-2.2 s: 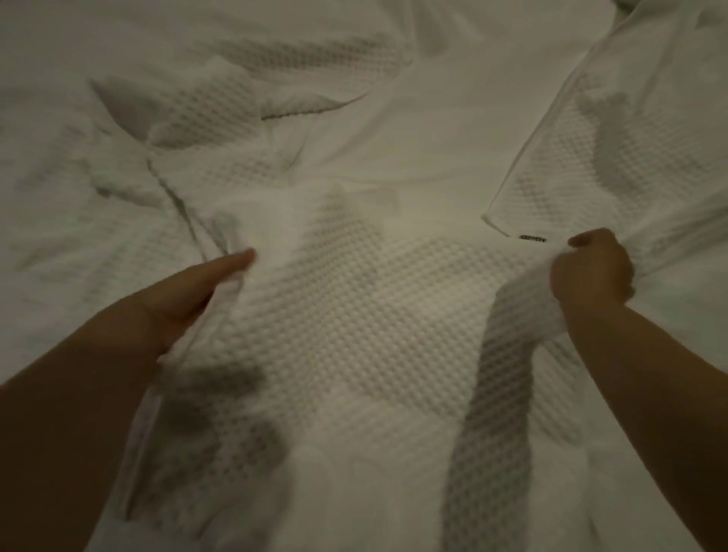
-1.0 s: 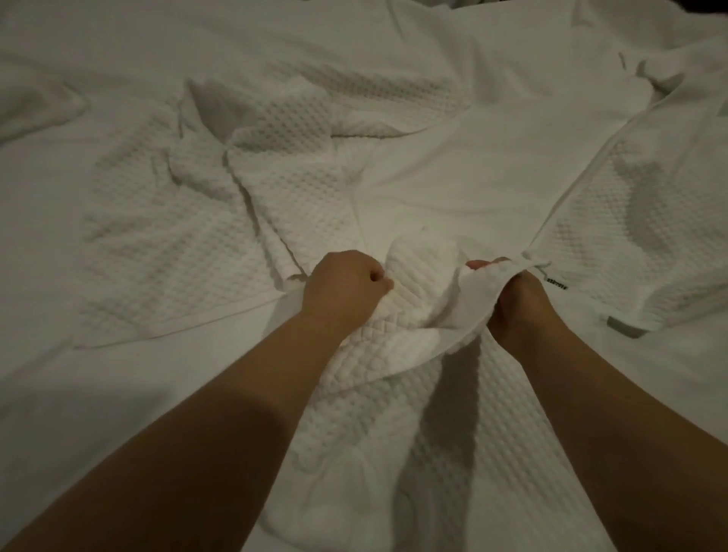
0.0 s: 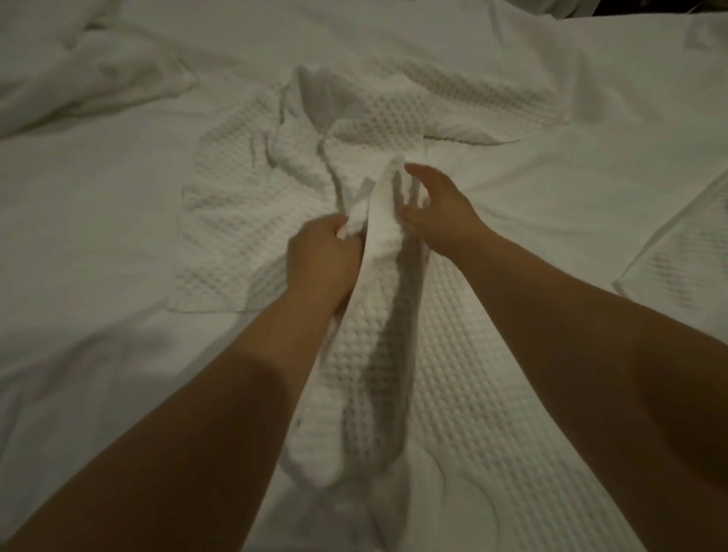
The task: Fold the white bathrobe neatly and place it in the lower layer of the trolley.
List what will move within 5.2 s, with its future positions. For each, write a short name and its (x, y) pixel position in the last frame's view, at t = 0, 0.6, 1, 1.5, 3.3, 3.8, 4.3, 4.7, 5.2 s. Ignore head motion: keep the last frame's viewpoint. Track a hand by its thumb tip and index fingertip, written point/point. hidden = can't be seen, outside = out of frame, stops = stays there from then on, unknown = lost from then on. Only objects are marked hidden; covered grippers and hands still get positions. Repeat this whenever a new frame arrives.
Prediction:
white waffle-textured towel: (438, 398) (453, 375) (483, 415) (463, 466) (432, 410) (428, 451) (422, 499) (435, 507) (404, 473)
left hand: (354, 232)/(355, 245) (292, 427)/(245, 410) (241, 414)/(240, 409) (159, 428)/(165, 428) (217, 433)/(218, 421) unknown
right hand: (399, 198)/(408, 156) (361, 329)/(359, 295) (353, 504)/(354, 473) (332, 551)/(351, 501) outside/(468, 525) unknown

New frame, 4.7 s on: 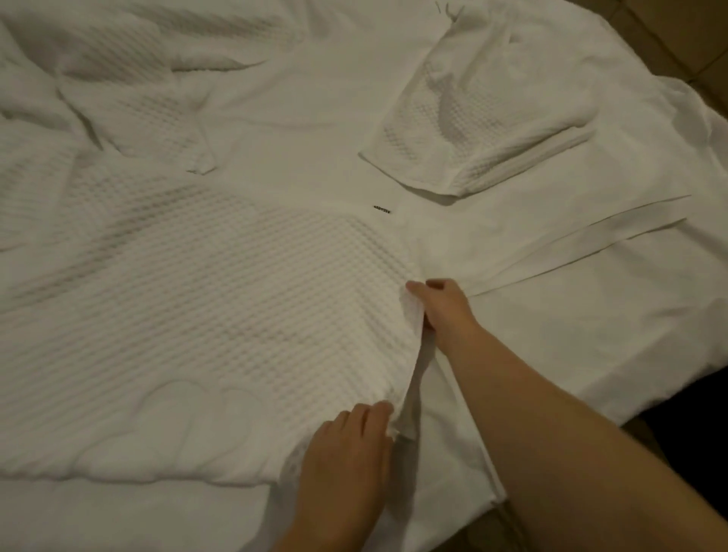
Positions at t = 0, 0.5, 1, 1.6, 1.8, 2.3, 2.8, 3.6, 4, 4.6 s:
white waffle-textured towel: (210, 330) (209, 336) (273, 335) (164, 333) (167, 332) (157, 309) (147, 307) (156, 318) stops
left hand: (391, 438)/(393, 413) (419, 435)/(431, 428) (454, 433)/(470, 439) outside outside outside (92, 374)/(116, 336) (153, 373)/(153, 312) (135, 344)/(154, 292) (101, 191)/(93, 194)
right hand: (402, 280)/(420, 285) (397, 249)/(405, 255) (432, 227)/(445, 231) (97, 154)/(102, 164) (66, 223)/(100, 199) (131, 282)/(153, 248) (60, 510)/(156, 408) (130, 394)/(180, 332) (142, 351)/(179, 300) (178, 190)/(183, 155)

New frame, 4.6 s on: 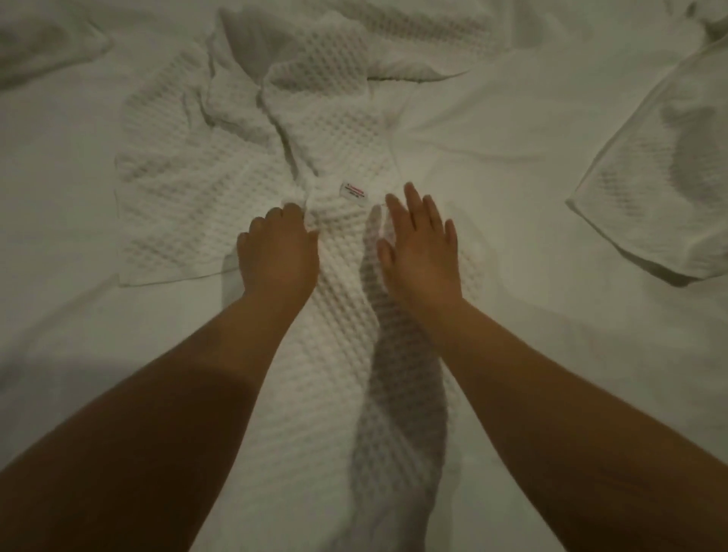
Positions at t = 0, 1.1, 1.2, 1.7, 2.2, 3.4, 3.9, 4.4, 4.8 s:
white waffle-textured towel: (341, 376) (335, 393) (321, 432) (312, 478) (365, 364) (347, 484) (158, 513) (148, 532) (141, 536)
left hand: (302, 225)/(291, 224) (217, 472)/(195, 443) (199, 528)/(190, 490) (108, 413)/(203, 440) (324, 271)/(310, 255) (272, 478)/(321, 402) outside/(60, 513) (18, 525)/(37, 488) outside/(17, 543)
right hand: (383, 236)/(392, 193) outside/(355, 533) outside outside/(454, 482) (500, 332)/(504, 342) (277, 440)/(334, 412) outside outside/(116, 506) (155, 511)/(180, 432)

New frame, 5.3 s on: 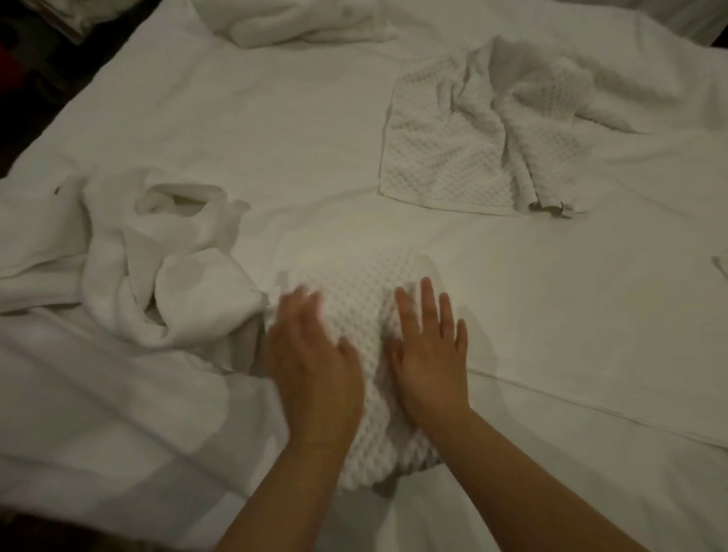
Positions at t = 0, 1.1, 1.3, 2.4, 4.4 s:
white waffle-textured towel: (370, 364) (143, 179) outside outside outside
left hand: (344, 335)/(321, 298) (74, 208)/(50, 141) outside outside outside
right hand: (390, 333)/(402, 284) (231, 174)/(187, 115) outside outside outside

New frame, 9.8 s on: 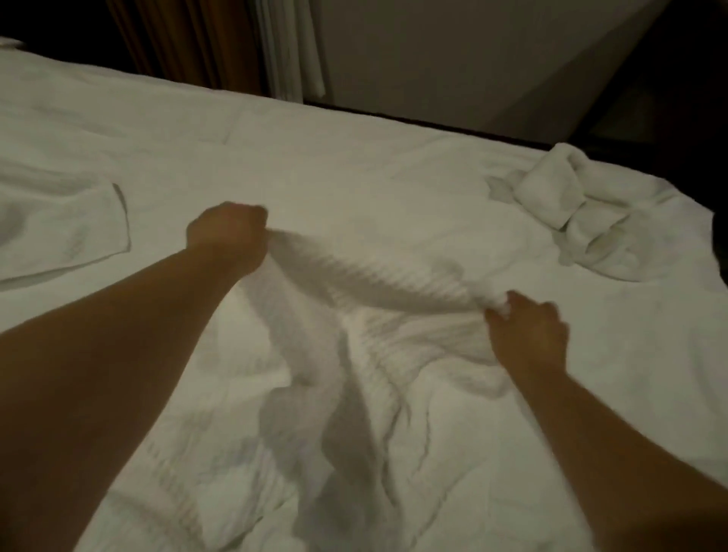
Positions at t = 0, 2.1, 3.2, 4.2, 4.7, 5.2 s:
white waffle-textured towel: (330, 398) (192, 394) (221, 406) hidden hidden hidden
left hand: (251, 228)/(253, 229) outside outside unknown
right hand: (492, 306)/(501, 304) (143, 535)/outside outside unknown

